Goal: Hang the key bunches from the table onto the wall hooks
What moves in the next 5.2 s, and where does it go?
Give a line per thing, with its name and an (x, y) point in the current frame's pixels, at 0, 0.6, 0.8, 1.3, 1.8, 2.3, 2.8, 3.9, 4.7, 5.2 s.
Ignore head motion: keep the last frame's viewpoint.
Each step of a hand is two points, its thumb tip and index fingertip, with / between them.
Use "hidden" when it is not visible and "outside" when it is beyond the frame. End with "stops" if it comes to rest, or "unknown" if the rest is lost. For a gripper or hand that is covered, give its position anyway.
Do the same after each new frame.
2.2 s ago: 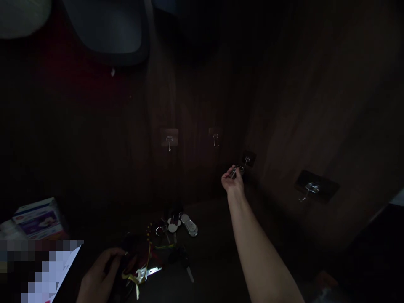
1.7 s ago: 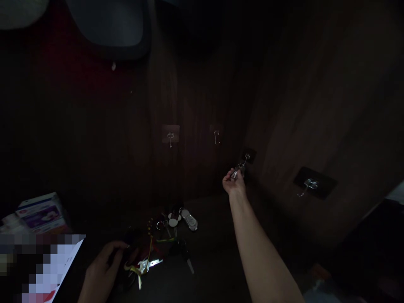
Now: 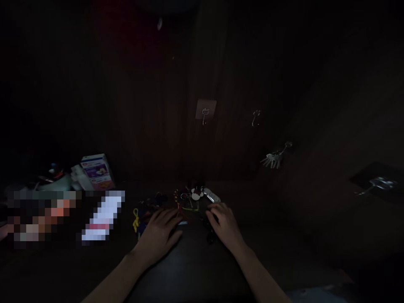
beaded colorful cord keychain: (182, 204) (182, 204) (182, 204) (175, 211) (185, 195) (197, 193) (196, 193) (198, 193) (244, 141) (265, 131)
large silver key bunch with red tags: (179, 222) (180, 250) (177, 245) (174, 242) stops
left hand: (179, 232)/(186, 219) (179, 234)/(188, 227) (178, 222)/(183, 213) (165, 218)/(175, 205) (163, 207)/(165, 205) (158, 208)/(170, 201) (162, 206)/(166, 201) (156, 202)/(168, 199) unknown
right hand: (207, 212)/(206, 216) (201, 223)/(199, 222) (199, 220)/(196, 218) (178, 213)/(174, 208) (190, 194)/(190, 190) (200, 191)/(201, 189) (199, 193)/(199, 189) (200, 192)/(203, 191) (246, 139)/(243, 135) (269, 118)/(270, 117)

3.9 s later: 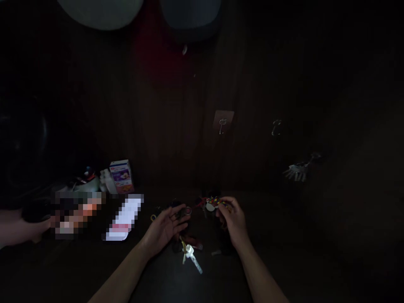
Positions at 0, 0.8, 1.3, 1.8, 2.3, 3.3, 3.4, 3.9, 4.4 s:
beaded colorful cord keychain: (216, 203) (269, 151) (288, 141) (278, 149) (271, 150) (268, 149) stops
small key with red clip: hidden hidden hidden hidden hidden hidden hidden (217, 203) (188, 205)
right hand: (218, 202)/(219, 201) (266, 150)/(263, 145) (291, 128)/(292, 127) (277, 148)/(278, 145) (258, 176)/(262, 172) (208, 216)/(201, 209) (211, 216)/(206, 212) (217, 206)/(216, 210) (193, 202)/(192, 200)

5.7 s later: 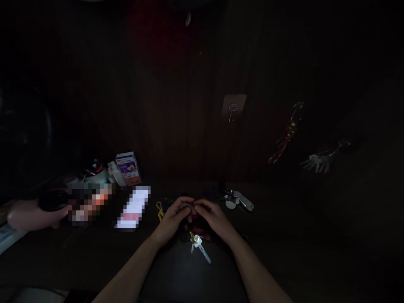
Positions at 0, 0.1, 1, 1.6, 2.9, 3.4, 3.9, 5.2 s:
small key with red clip: (192, 207) (193, 207) (203, 200) (205, 200) (297, 127) (294, 129) stops
keys with black clip: hidden hidden hidden hidden hidden hidden (224, 187) (204, 201)
left hand: (192, 208)/(194, 202) (194, 210)/(195, 202) (194, 213)/(193, 205) (195, 211)/(196, 207) (198, 209)/(197, 207) (198, 209)/(198, 207) (197, 211)/(198, 209) (193, 209)/(198, 203)
right hand: (195, 206)/(191, 209) (195, 205)/(193, 208) (212, 194)/(213, 196) (210, 192)/(211, 195) (301, 113)/(303, 118) (296, 134)/(304, 130) (252, 172)/(250, 171) (205, 200)/(206, 203)

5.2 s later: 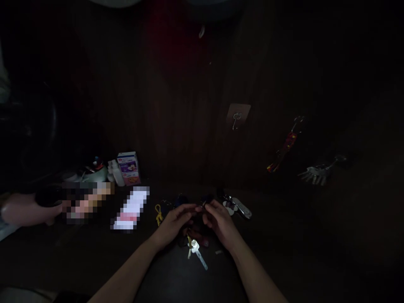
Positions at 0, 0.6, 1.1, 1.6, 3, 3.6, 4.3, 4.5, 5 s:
keys with black clip: (203, 205) (199, 210) (199, 210) (199, 210) (199, 210) (244, 192) (309, 147) (304, 145) (296, 149)
left hand: (193, 214)/(198, 207) (196, 218)/(200, 210) (197, 222)/(195, 211) (196, 217)/(194, 210) (194, 215)/(195, 204) (195, 214)/(196, 211) stops
right hand: (205, 204)/(205, 208) (204, 208)/(202, 206) (204, 205)/(204, 203) (204, 206)/(204, 205) (202, 206)/(205, 210) (247, 184)/(249, 185) (305, 138)/(307, 141) (297, 141)/(301, 144) (288, 147)/(287, 146)

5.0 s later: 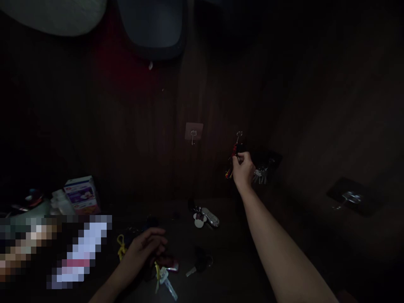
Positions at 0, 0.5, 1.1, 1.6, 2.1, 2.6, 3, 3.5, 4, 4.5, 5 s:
keys with black clip: (241, 157) (234, 166) stops
brown leather strap keychain: hidden hidden (148, 257) (148, 259) (182, 235) (189, 231) (189, 231) (189, 231) (187, 230) (178, 238) (168, 242)
large silver key bunch with red tags: (164, 275) (164, 275) (164, 275) (164, 282) (168, 267) stops
key bunch with white fob and silver pocket tool: (204, 217) (204, 217) (204, 217) (204, 217) (204, 217) (199, 217) (201, 215) (205, 213) (213, 214) stops
left hand: (162, 235)/(165, 234) (160, 237)/(163, 234) (133, 228)/(135, 223) (129, 232)/(137, 223) (131, 227)/(135, 220) (117, 225)/(121, 218) (150, 241)/(158, 233) (145, 238)/(151, 229) (143, 237)/(151, 231) (153, 239)/(159, 231) (164, 249)/(165, 245)
right hand: (235, 156)/(235, 155) (230, 177)/(236, 167) (184, 226)/(178, 220) (152, 272)/(145, 262) (184, 232)/(180, 233) (209, 218)/(203, 212) (212, 221)/(208, 213) (213, 221)/(209, 209) (194, 227)/(190, 221) (183, 232)/(178, 235) (171, 241)/(169, 243)

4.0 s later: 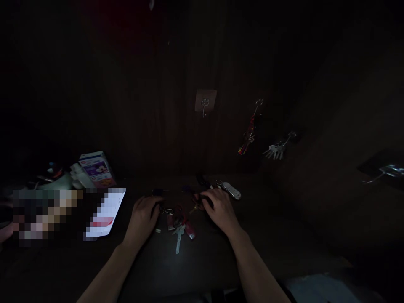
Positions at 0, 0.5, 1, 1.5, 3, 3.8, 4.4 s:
brown leather strap keychain: (197, 201) (190, 207) (180, 210) (181, 214) (266, 124) (251, 128) (253, 127)
left hand: (157, 206)/(164, 200) (166, 207)/(172, 201) (177, 215)/(178, 212) (170, 208)/(171, 212) (171, 206)/(173, 208) (174, 206)/(174, 213) (173, 208)/(173, 215)
right hand: (205, 199)/(200, 193) (195, 202)/(190, 205) (183, 209)/(182, 211) (183, 213)/(182, 207) (272, 113)/(273, 115) (252, 125)/(258, 112) (235, 166)/(234, 160)

